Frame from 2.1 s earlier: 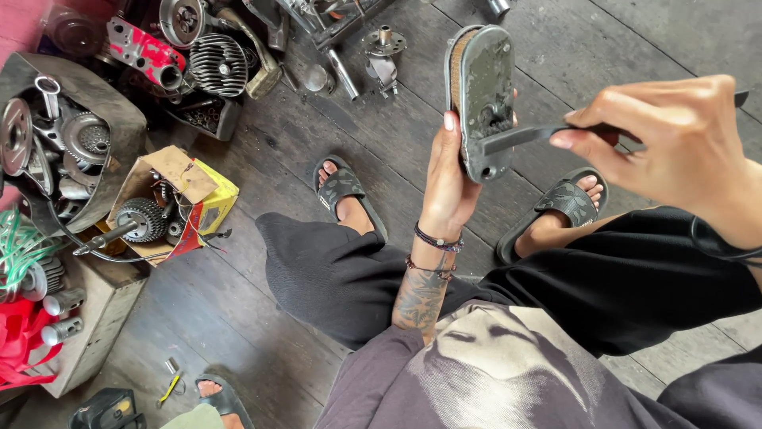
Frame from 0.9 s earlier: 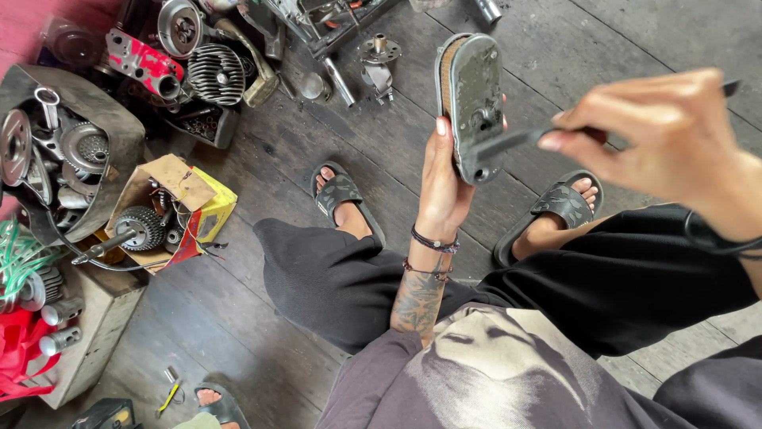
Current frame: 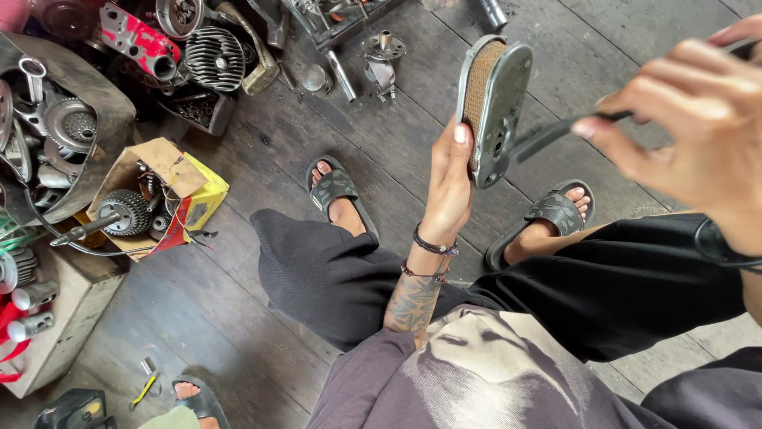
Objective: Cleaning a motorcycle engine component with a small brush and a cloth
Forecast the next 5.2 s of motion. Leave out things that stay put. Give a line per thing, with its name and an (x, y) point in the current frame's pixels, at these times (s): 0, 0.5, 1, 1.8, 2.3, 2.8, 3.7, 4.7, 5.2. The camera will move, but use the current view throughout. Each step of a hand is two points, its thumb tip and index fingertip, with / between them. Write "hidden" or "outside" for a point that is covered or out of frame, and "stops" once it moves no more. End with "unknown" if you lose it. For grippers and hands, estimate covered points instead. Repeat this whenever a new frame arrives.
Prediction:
oval metal air filter: (493, 110) (498, 104) (486, 107) (464, 107) (457, 107) (455, 117) (452, 113) (443, 107) (455, 109)
small black brush: (607, 117) (607, 109) (596, 120) (593, 130) (583, 137) (583, 141) (587, 158) (597, 128) (587, 142)
left hand: (464, 126)/(489, 90) (464, 124)/(485, 86) (457, 125)/(479, 88) (437, 142)/(459, 99) (442, 151)/(433, 97) (442, 158)/(440, 101) (429, 151)/(444, 104) (415, 135)/(458, 94) (430, 140)/(457, 102)
right hand: (569, 117)/(612, 116) (565, 121)/(613, 113) (554, 120)/(602, 118) (556, 137)/(606, 138) (553, 139)/(609, 145) (556, 144)/(610, 142) (558, 162)/(600, 157) (554, 136)/(586, 136) (551, 131)/(587, 133)

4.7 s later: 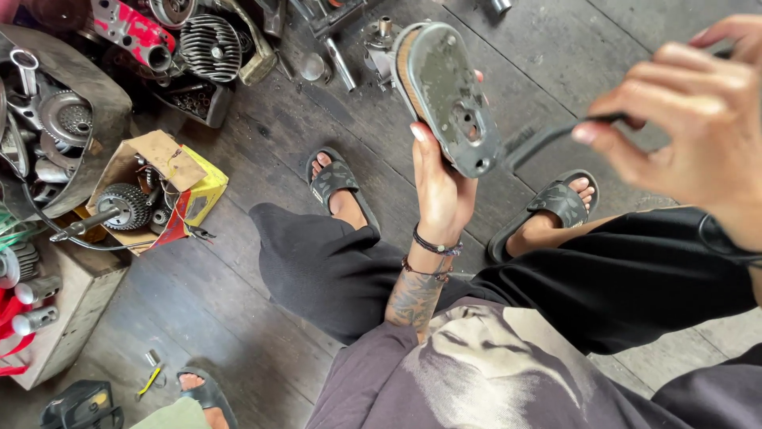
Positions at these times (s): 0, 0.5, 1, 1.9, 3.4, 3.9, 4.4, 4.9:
oval metal air filter: (445, 98) (457, 99) (471, 99) (436, 103) (472, 101) (503, 102) (505, 107) (492, 105)
small black brush: (605, 118) (595, 133) (597, 137) (573, 148) (619, 99) (622, 110) (618, 124) (617, 120)
left hand: (416, 127)/(460, 84) (431, 132)/(459, 92) (448, 142)/(452, 86) (422, 149)/(439, 117) (446, 138)/(460, 96) (471, 137)/(483, 85) (476, 150)/(483, 89) (465, 146)/(468, 88)
right hand: (560, 127)/(593, 127) (558, 121)/(595, 124) (555, 134)/(588, 138) (559, 146)/(575, 165) (577, 102)/(617, 108) (580, 112)/(616, 106) (578, 118)/(622, 117) (583, 111)/(630, 119)

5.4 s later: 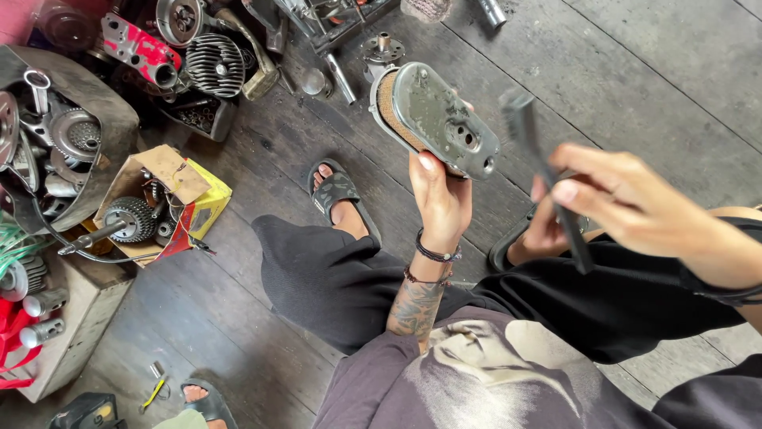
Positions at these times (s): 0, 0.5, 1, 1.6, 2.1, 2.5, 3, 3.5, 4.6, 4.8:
oval metal air filter: (433, 118) (437, 125) (431, 119) (417, 116) (416, 122) (432, 89) (438, 110) (449, 109) (455, 111) (456, 104)
small black brush: (548, 179) (514, 188) (513, 185) (509, 182) (560, 120) (583, 78) (594, 94) (553, 158) (571, 137) (560, 148)
left hand: (425, 159)/(436, 113) (436, 165)/(441, 125) (432, 160)/(436, 120) (414, 158)/(420, 120) (403, 165)/(418, 126) (429, 115)/(417, 75) (405, 115)/(455, 75) (415, 122)/(463, 88) (422, 132)/(463, 135) (424, 123)/(473, 96)
right hand: (559, 188)/(545, 201) (517, 195)/(517, 207) (514, 187)/(516, 203) (509, 182)/(508, 197) (566, 123)/(541, 139) (603, 99)/(590, 74) (605, 99)/(570, 111) (566, 152)/(563, 150) (576, 155)/(575, 147) (572, 170)/(571, 160)

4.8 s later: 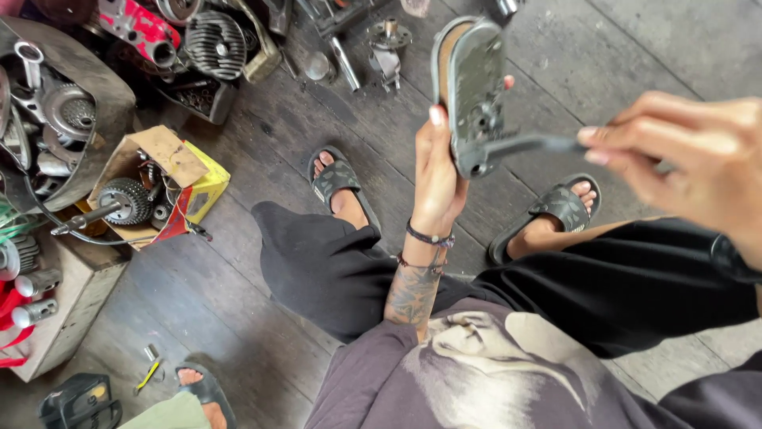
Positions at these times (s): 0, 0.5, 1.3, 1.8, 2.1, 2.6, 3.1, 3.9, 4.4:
oval metal air filter: (469, 95) (481, 101) (449, 101) (455, 102) (446, 100) (445, 97) (446, 98) (450, 100) (439, 99)
small black brush: (574, 144) (570, 151) (528, 189) (540, 192) (540, 193) (538, 188) (541, 178) (548, 170) (541, 160)
left hand: (436, 113)/(486, 88) (447, 114)/(490, 99) (431, 138)/(465, 131) (435, 142)/(462, 110) (428, 139)/(455, 109) (421, 134)/(448, 106) (424, 134)/(448, 106) (420, 127)/(448, 95) (400, 122)/(443, 108)
right hand: (585, 167)/(584, 157) (582, 163)/(580, 151) (537, 194)/(534, 212) (548, 197)/(546, 216) (543, 194)/(544, 214) (542, 187)/(545, 211) (546, 182)/(549, 207) (548, 174)/(551, 190) (555, 166)/(545, 179)

